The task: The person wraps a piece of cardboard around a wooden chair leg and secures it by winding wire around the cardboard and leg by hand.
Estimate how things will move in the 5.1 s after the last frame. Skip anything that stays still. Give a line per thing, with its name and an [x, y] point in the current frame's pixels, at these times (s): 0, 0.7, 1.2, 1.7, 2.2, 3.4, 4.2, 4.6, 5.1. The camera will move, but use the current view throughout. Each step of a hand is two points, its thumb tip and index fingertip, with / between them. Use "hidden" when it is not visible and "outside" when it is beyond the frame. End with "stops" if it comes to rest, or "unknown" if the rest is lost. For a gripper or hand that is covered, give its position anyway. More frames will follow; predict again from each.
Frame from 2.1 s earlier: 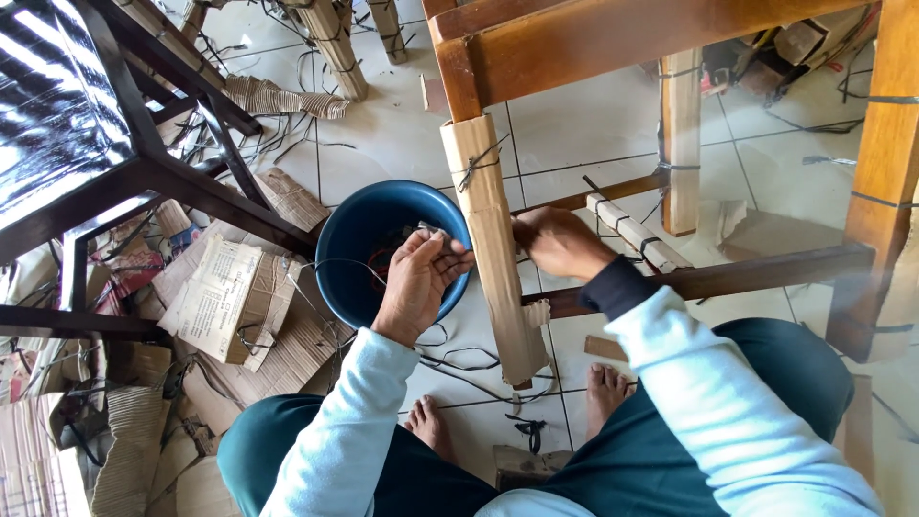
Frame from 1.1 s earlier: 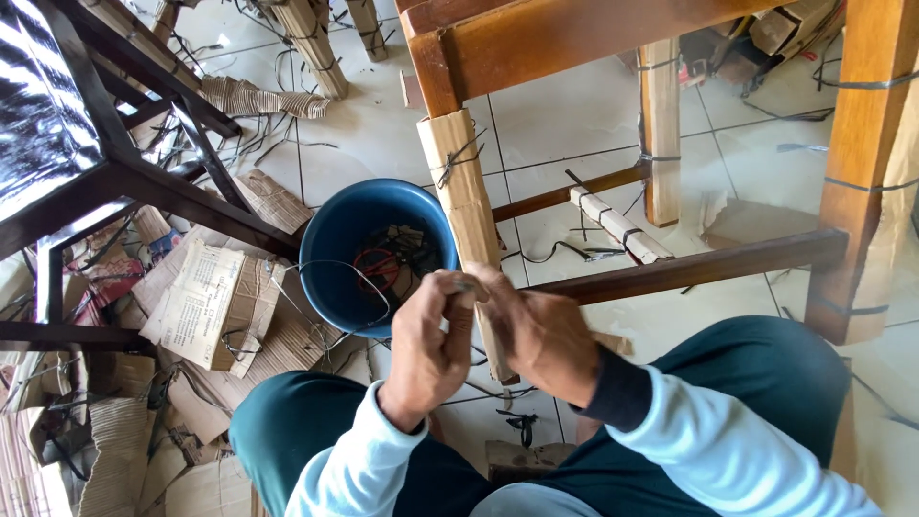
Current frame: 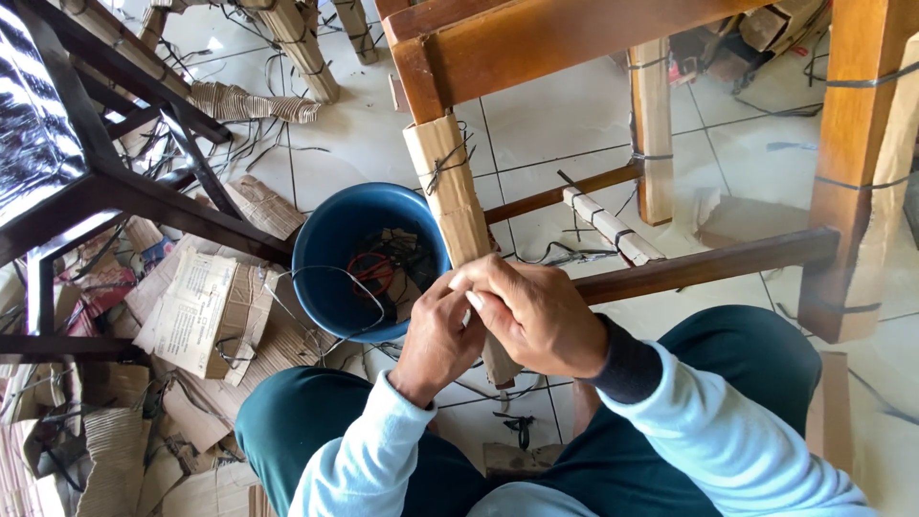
long grey tie string: [462, 294] [476, 272] [463, 269] [462, 282] [475, 283] [467, 271] [437, 281] [426, 278] [440, 270]
left hand: [490, 293]/[499, 289] [454, 265]/[470, 272] [455, 266]/[465, 300] [443, 278]/[429, 248] [470, 295]/[471, 295] [438, 250]/[442, 277] [398, 256]/[420, 280] [369, 251]/[398, 263] [436, 277]/[440, 259]
right hand: [471, 290]/[457, 285] [505, 261]/[518, 277] [474, 285]/[463, 246] [477, 288]/[475, 289] [481, 271]/[491, 288] [504, 214]/[504, 254] [442, 283]/[447, 286] [435, 282]/[443, 286] [439, 274]/[443, 283]

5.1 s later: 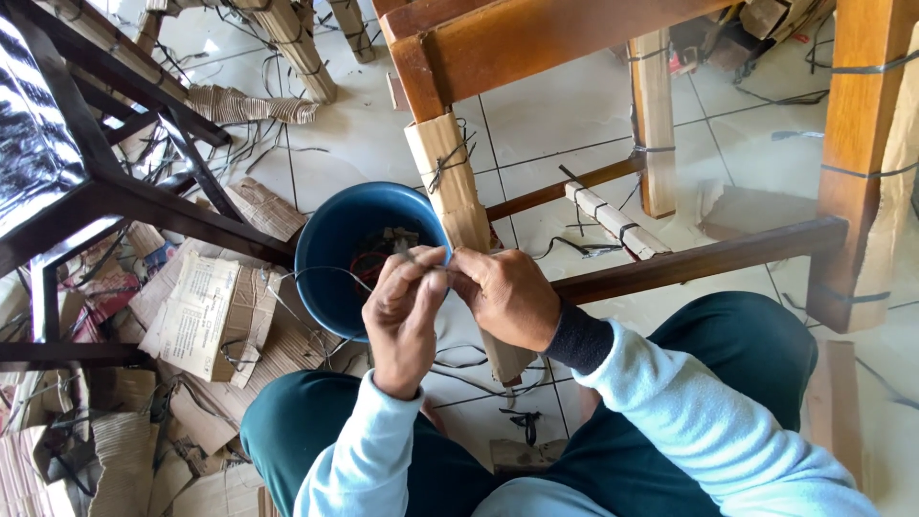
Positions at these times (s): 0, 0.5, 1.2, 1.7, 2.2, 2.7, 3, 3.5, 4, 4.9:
long grey tie string: [445, 267] [482, 268] [466, 287] [471, 262] [485, 260] [480, 265] [472, 269] [462, 270] [464, 273] [471, 269]
left hand: [442, 274]/[445, 257] [452, 257]/[464, 265] [482, 283]/[477, 286] [477, 264]/[474, 287] [466, 259]/[472, 269] [468, 261]/[468, 248] [463, 262]/[457, 238] [452, 278]/[408, 223] [452, 273]/[455, 267] [439, 281]/[446, 281]
right hand: [444, 271]/[449, 281] [517, 220]/[496, 233] [475, 252]/[456, 259] [487, 260]/[467, 235] [515, 235]/[521, 246] [486, 275]/[475, 246] [475, 277]/[476, 259] [476, 278]/[469, 272] [478, 277]/[473, 285] [512, 254]/[517, 256]

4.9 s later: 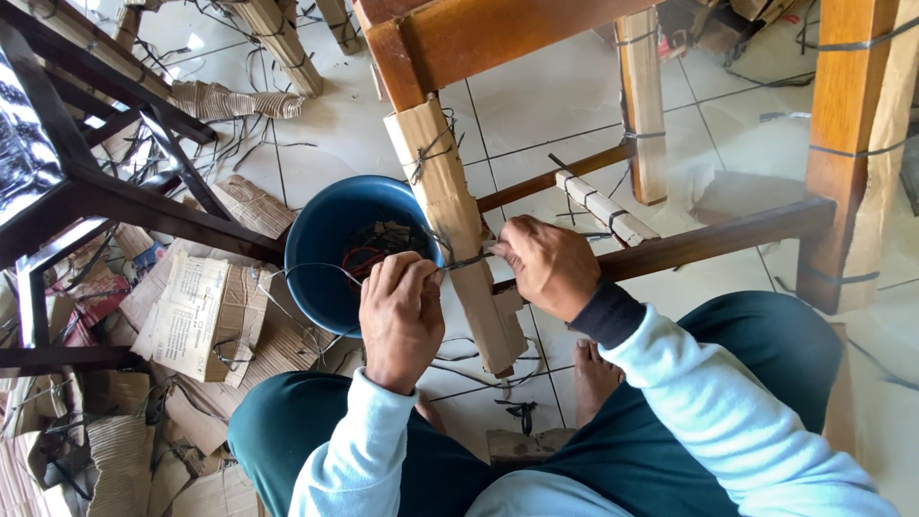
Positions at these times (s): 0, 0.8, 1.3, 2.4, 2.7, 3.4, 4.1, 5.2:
wooden chair: [582, 165] [582, 165] [582, 165] [578, 171] [567, 173] [542, 164] [553, 156] [588, 168]
left hand: [429, 274]/[436, 274] [431, 263]/[438, 286] [454, 304]/[423, 272] [534, 332]/[514, 312] [519, 331]/[511, 323] [424, 296]/[433, 294] [415, 288]/[410, 293] [479, 319]/[483, 310]
right hand: [503, 246]/[508, 248] [487, 203]/[474, 230] [522, 215]/[516, 223] [527, 296]/[512, 287] [510, 316]/[509, 330] [509, 311]/[496, 334] [510, 310]/[493, 335] [500, 320]/[495, 321]

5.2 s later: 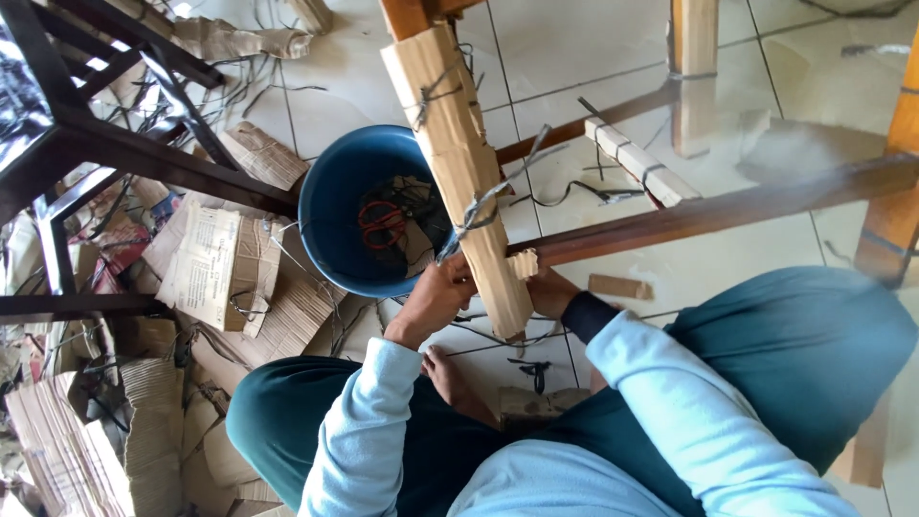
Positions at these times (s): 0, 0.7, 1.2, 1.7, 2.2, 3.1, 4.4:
short dark tie string: [462, 280] [505, 313] [518, 322] [511, 316] [504, 315] [486, 310] [498, 320]
left hand: [490, 280]/[494, 270] [469, 325]/[477, 329] [521, 325]/[527, 301] [518, 317]/[531, 312] [505, 311]/[502, 290] [476, 307]/[473, 290] [485, 299]/[484, 304]
right hand: [514, 279]/[509, 279] [549, 300]/[554, 317] [520, 337]/[526, 344] [528, 306]/[517, 292] [522, 325]/[516, 320] [504, 321]/[504, 327] [506, 323]/[505, 318]

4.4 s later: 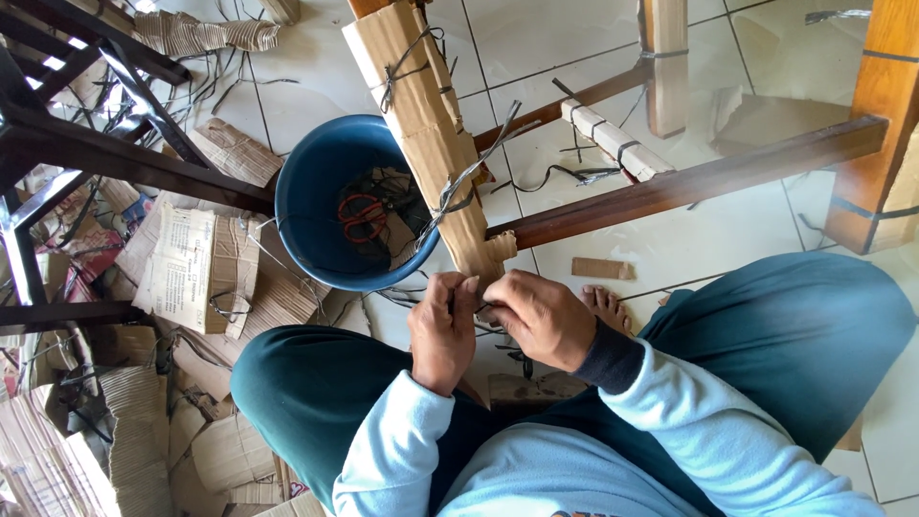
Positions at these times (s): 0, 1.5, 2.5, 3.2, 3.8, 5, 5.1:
short dark tie string: [480, 304] [488, 305] [462, 297] [479, 297] [481, 289] [485, 293] [477, 291]
left hand: [466, 284]/[466, 289] [479, 304]/[479, 328] [447, 266]/[453, 293] [451, 305]/[462, 322] [480, 297]/[487, 301] [477, 293]/[476, 289] [479, 294]/[460, 281]
right hand: [488, 307]/[486, 302] [494, 301]/[523, 302] [486, 293]/[500, 318] [467, 345]/[489, 350] [489, 312]/[501, 321] [495, 299]/[502, 305] [487, 304]/[492, 302]

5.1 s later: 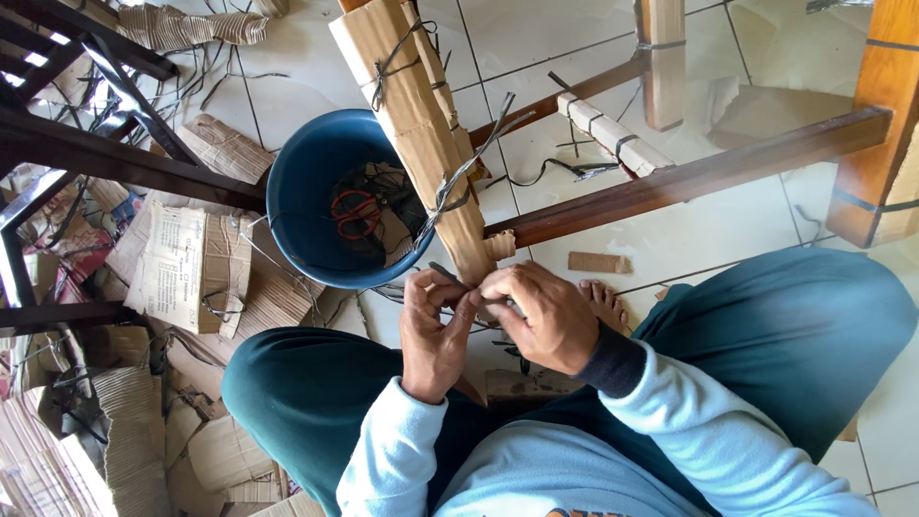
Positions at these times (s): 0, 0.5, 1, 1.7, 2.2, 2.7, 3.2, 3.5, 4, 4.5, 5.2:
wooden chair: [586, 88] [586, 88] [586, 88] [586, 88] [586, 88] [586, 88] [610, 85] [617, 86] [594, 89] stops
folded cardboard leg wrap: [427, 151] [427, 151] [427, 151] [427, 151] [427, 151] [427, 151] [427, 163] [426, 159] [422, 159] [414, 165] [425, 182]
short dark tie string: [474, 292] [473, 287] [471, 288] [476, 295] [472, 300] [486, 290] [497, 288] stops
left hand: [476, 293]/[457, 280] [470, 292]/[451, 272] [478, 300]/[459, 282] [467, 299]/[475, 308] [467, 301]/[477, 303] [451, 292]/[457, 289] [483, 285]/[445, 232] [512, 274]/[464, 232] [496, 262]/[459, 229] [492, 265]/[445, 232] [433, 278]/[482, 283]
right hand: [484, 303]/[489, 301] [483, 297]/[480, 302] [481, 296]/[473, 289] [485, 297]/[487, 301] [484, 301]/[486, 306] [515, 268]/[516, 279] [521, 271]/[509, 259] [644, 238]/[627, 219] outside/[918, 46] [890, 96]/[873, 113] outside/[897, 160]

